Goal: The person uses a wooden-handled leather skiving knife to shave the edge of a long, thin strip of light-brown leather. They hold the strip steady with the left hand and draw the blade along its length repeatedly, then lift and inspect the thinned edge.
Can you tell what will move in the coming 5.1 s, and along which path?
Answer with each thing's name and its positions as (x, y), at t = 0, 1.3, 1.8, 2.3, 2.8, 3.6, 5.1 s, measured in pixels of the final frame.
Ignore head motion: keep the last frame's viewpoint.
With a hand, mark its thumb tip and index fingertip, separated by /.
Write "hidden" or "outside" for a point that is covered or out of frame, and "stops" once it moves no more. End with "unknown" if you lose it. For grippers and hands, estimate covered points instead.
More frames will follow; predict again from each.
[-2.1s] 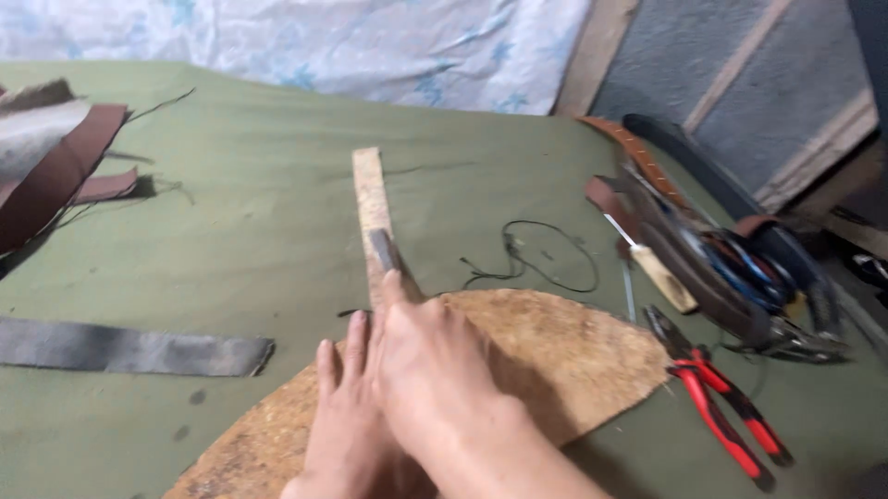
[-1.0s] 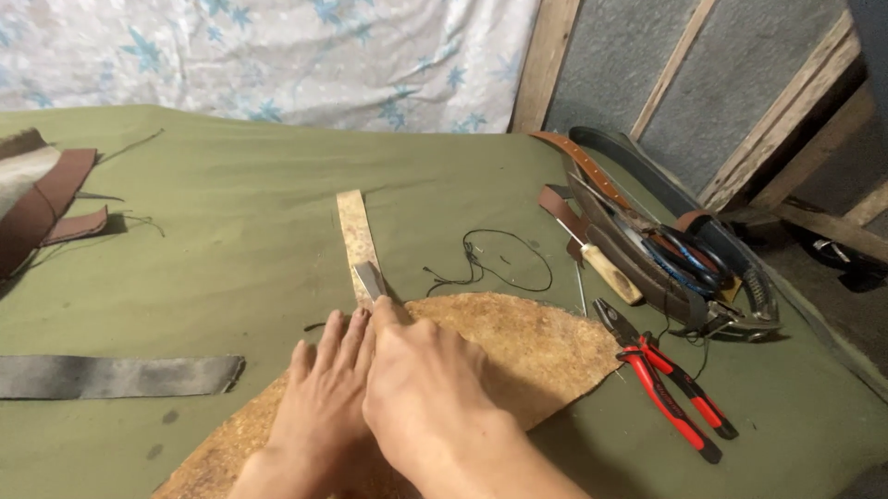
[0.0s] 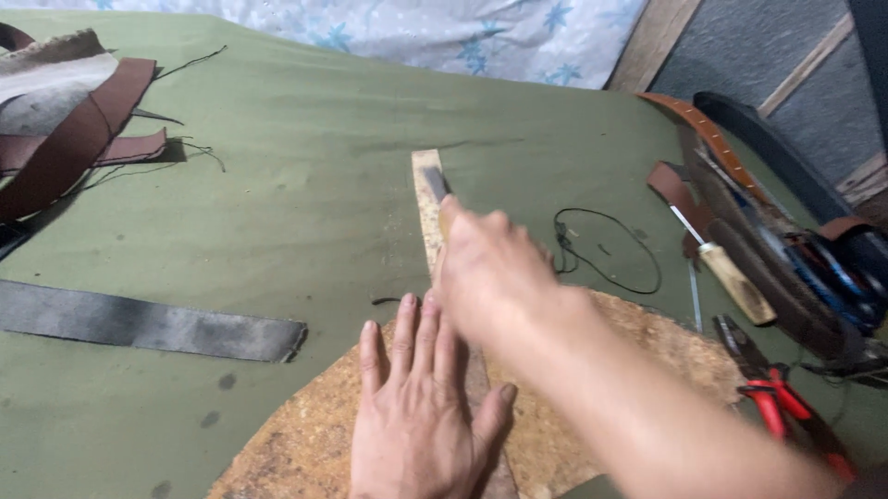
wooden-handled skiving knife: (450, 222) (464, 237) (441, 200) (462, 237) (449, 253) (455, 218) (488, 283)
long light-brown leather strip: (447, 301) (446, 278) (451, 299) (446, 287) (446, 284) (457, 312) (464, 297)
left hand: (513, 386)/(455, 300) (509, 386)/(476, 304) (515, 383)/(452, 302) (517, 383)/(464, 301) (496, 404)/(476, 308) (513, 383)/(455, 304) (485, 390)/(461, 312)
right hand: (464, 270)/(448, 225) (451, 279)/(460, 221) (445, 234)/(443, 200) (467, 292)/(460, 227) (458, 317)/(450, 239) (461, 257)/(453, 201) (489, 340)/(486, 260)

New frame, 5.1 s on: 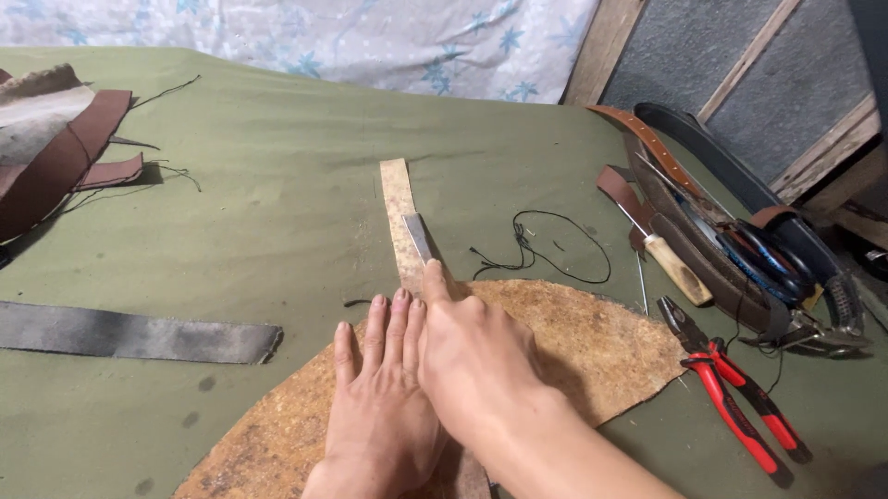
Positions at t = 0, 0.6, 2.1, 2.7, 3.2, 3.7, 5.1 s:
wooden-handled skiving knife: (440, 279) (438, 288) (467, 277) (481, 288) (494, 301) (522, 302) (615, 328)
long light-brown leather strip: (420, 294) (415, 296) (423, 301) (414, 311) (416, 317) (412, 314) (497, 285)
left hand: (445, 380)/(417, 307) (439, 387)/(413, 308) (472, 373)/(420, 303) (469, 409)/(406, 327) (461, 414)/(409, 339) (436, 418)/(397, 328) (501, 314)/(519, 347)
right hand: (442, 329)/(438, 259) (442, 340)/(440, 272) (483, 330)/(467, 255) (506, 395)/(509, 295) (516, 427)/(517, 309) (509, 385)/(536, 308) (489, 193)/(452, 157)

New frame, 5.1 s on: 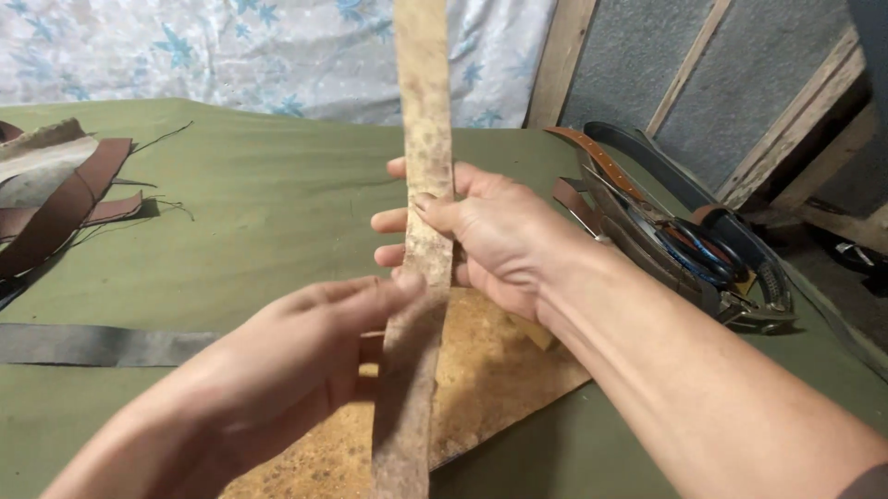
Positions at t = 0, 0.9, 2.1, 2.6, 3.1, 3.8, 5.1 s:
long light-brown leather strip: (426, 270) (413, 229) (401, 244) (414, 258) (408, 264) (352, 300) (383, 300)
left hand: (422, 289)/(442, 316) (433, 217)/(457, 247) (396, 220)/(439, 266) (415, 237)/(426, 278) (402, 223)/(427, 255) (306, 198)/(334, 183) (393, 346)/(396, 328)
right hand: (416, 199)/(390, 174) (379, 108)/(370, 113) (409, 131)/(384, 116) (409, 155)/(382, 137) (423, 127)/(395, 151) (361, 347)/(347, 341) (398, 408)/(374, 386)

